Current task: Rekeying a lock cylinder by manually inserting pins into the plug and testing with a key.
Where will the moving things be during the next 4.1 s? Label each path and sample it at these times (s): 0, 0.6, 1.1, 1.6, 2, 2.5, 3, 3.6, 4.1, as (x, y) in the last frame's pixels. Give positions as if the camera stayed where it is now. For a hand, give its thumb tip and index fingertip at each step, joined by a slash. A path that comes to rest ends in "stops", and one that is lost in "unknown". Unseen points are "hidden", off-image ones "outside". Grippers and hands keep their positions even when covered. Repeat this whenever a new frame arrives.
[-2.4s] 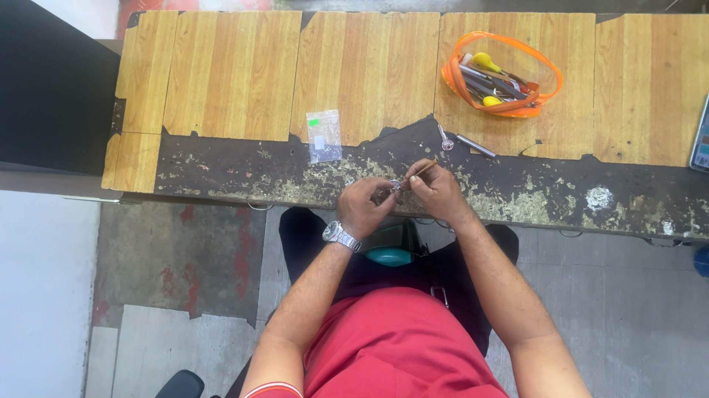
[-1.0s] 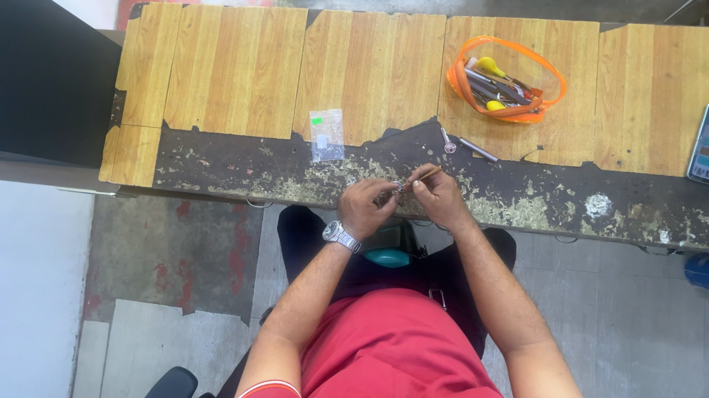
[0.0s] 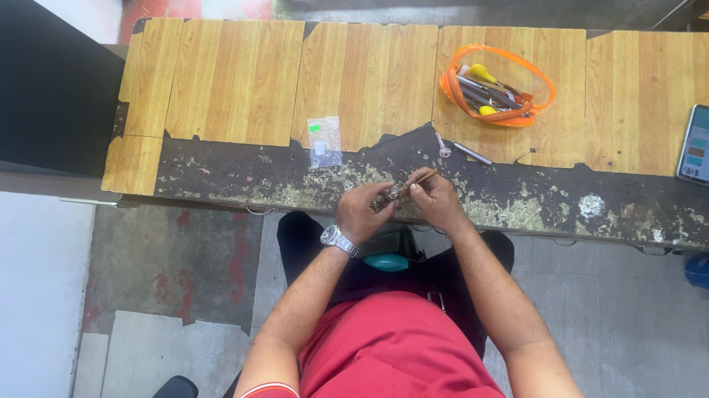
silver lock cylinder: (392, 193) (391, 194) (390, 195) (387, 195) (390, 183) (407, 194) (420, 189) (422, 195) (421, 199)
flat brown tweezer-like tool: (421, 179) (421, 179) (419, 180) (438, 167) (417, 164) stops
left hand: (393, 201)/(394, 186) (391, 200)/(393, 192) (392, 198)/(392, 192) (392, 198)/(391, 191) (387, 182)/(385, 177) (399, 190)/(402, 182) (368, 173)/(371, 160) (366, 185)/(371, 174) (367, 185)/(372, 175)
right hand: (410, 185)/(406, 185) (409, 186)/(405, 186) (409, 186)/(405, 186) (427, 171)/(422, 172) (418, 173)/(432, 153) (401, 204)/(401, 179) (410, 201)/(409, 176) (416, 205)/(413, 182) (415, 206)/(412, 187)

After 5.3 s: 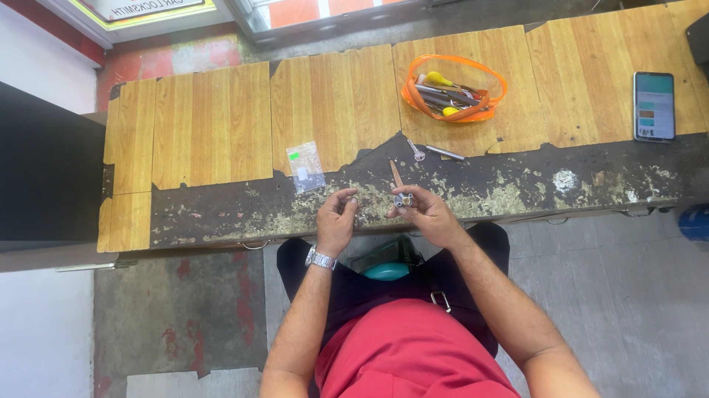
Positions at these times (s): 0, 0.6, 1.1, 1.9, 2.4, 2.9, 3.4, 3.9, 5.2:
silver lock cylinder: (402, 200) (404, 205) (409, 209) (407, 208) (403, 212) (405, 208) (392, 204) (384, 200) (371, 206)
left hand: (353, 199)/(356, 190) (402, 223)/(389, 200) (410, 219)/(403, 204) (407, 216)/(399, 208) (401, 216)/(391, 214) (392, 214)/(383, 217) (387, 198)/(386, 198) (354, 219)/(342, 176) (388, 200)/(386, 175)
right hand: (399, 209)/(390, 192) (390, 214)/(392, 194) (391, 215)/(404, 205) (388, 215)/(394, 203) (390, 221)/(393, 208) (393, 216)/(398, 204) (383, 216)/(387, 195) (377, 213)/(380, 192) (458, 190)/(458, 188)

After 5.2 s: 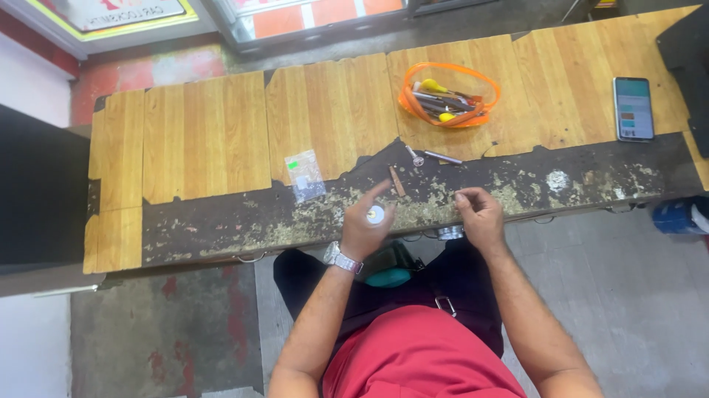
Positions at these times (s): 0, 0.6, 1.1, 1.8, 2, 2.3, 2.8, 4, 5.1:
silver lock cylinder: (376, 214) (365, 210) (369, 213) (379, 223) (379, 224) (364, 215) (357, 203) (349, 205) (368, 214)
left hand: (392, 208)/(389, 183) (381, 203)/(374, 210) (388, 203)/(379, 212) (397, 208)/(385, 219) (396, 208)/(385, 220) (380, 203)/(374, 211) (371, 200)/(365, 197) (367, 199)/(367, 188) (384, 202)/(371, 213)
right hand: (459, 195)/(457, 194) (442, 133)/(450, 128) (449, 157)/(449, 153) (477, 157)/(487, 137) (471, 157)/(480, 140) (470, 158)/(477, 143) (467, 157)/(472, 147) (458, 165)/(464, 151) (459, 165)/(463, 154)

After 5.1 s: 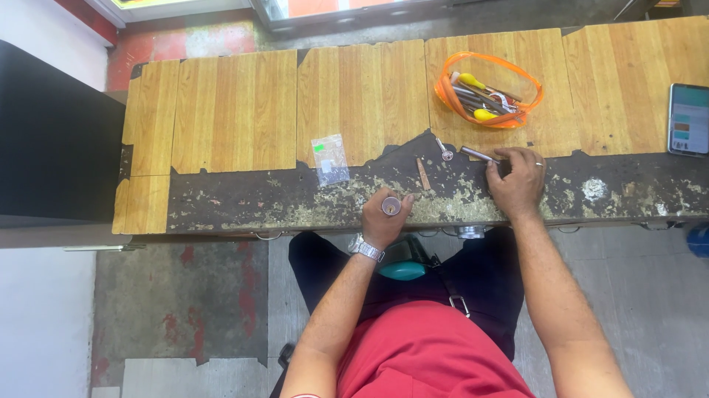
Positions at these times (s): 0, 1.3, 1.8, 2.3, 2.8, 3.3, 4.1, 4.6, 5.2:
silver lock cylinder: (391, 206) (396, 186) (396, 194) (397, 199) (398, 200) (397, 202) (394, 199) (397, 201) (398, 206)
silver key: (445, 151) (445, 151) (445, 151) (445, 151) (445, 151) (445, 151) (444, 151) (442, 154) (417, 210)
left hand: (409, 195)/(394, 205) (412, 189)/(399, 197) (410, 198)/(401, 199) (411, 199)/(396, 207) (412, 201)/(402, 204) (411, 200)/(401, 203) (410, 197)/(400, 202) (411, 197)/(402, 203) (412, 199)/(408, 199)
right hand: (491, 164)/(496, 154) (404, 222)/(405, 196) (399, 216)/(402, 190) (532, 301)/(499, 352) (551, 378)/(523, 360) (511, 193)/(514, 199) (447, 158)/(455, 152) (442, 163)/(451, 158) (427, 211)/(427, 210)

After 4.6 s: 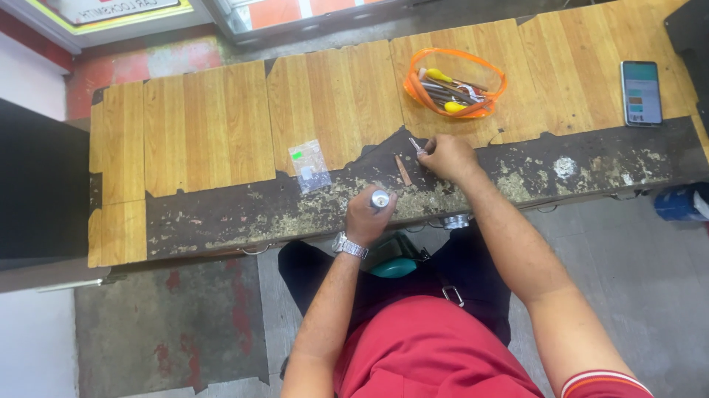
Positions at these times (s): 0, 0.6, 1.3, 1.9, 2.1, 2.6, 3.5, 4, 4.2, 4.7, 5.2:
silver lock cylinder: (380, 199) (382, 204) (392, 207) (392, 211) (394, 213) (395, 213) (383, 207) (377, 196) (378, 177) (377, 164) (382, 165)
silver key: (419, 149) (401, 206) (399, 208) (399, 216) (399, 218) (400, 217) (424, 208) (428, 164) stops
left hand: (394, 194)/(385, 201) (395, 195)/(391, 197) (398, 201)/(393, 203) (401, 202)/(387, 212) (401, 205)/(390, 212) (407, 208)/(392, 213) (388, 193)/(383, 207) (394, 195)/(380, 191) (394, 180)/(380, 173) (382, 177)/(379, 161) (373, 174)/(372, 171)
right hand: (420, 157)/(428, 151) (410, 206)/(411, 204) (400, 212)/(407, 212) (399, 213)/(406, 230) (400, 215)/(403, 237) (396, 219)/(407, 230) (435, 207)/(438, 230) (453, 167)/(450, 185) (451, 171)/(452, 187) (455, 169)/(452, 178) (457, 169)/(452, 180)

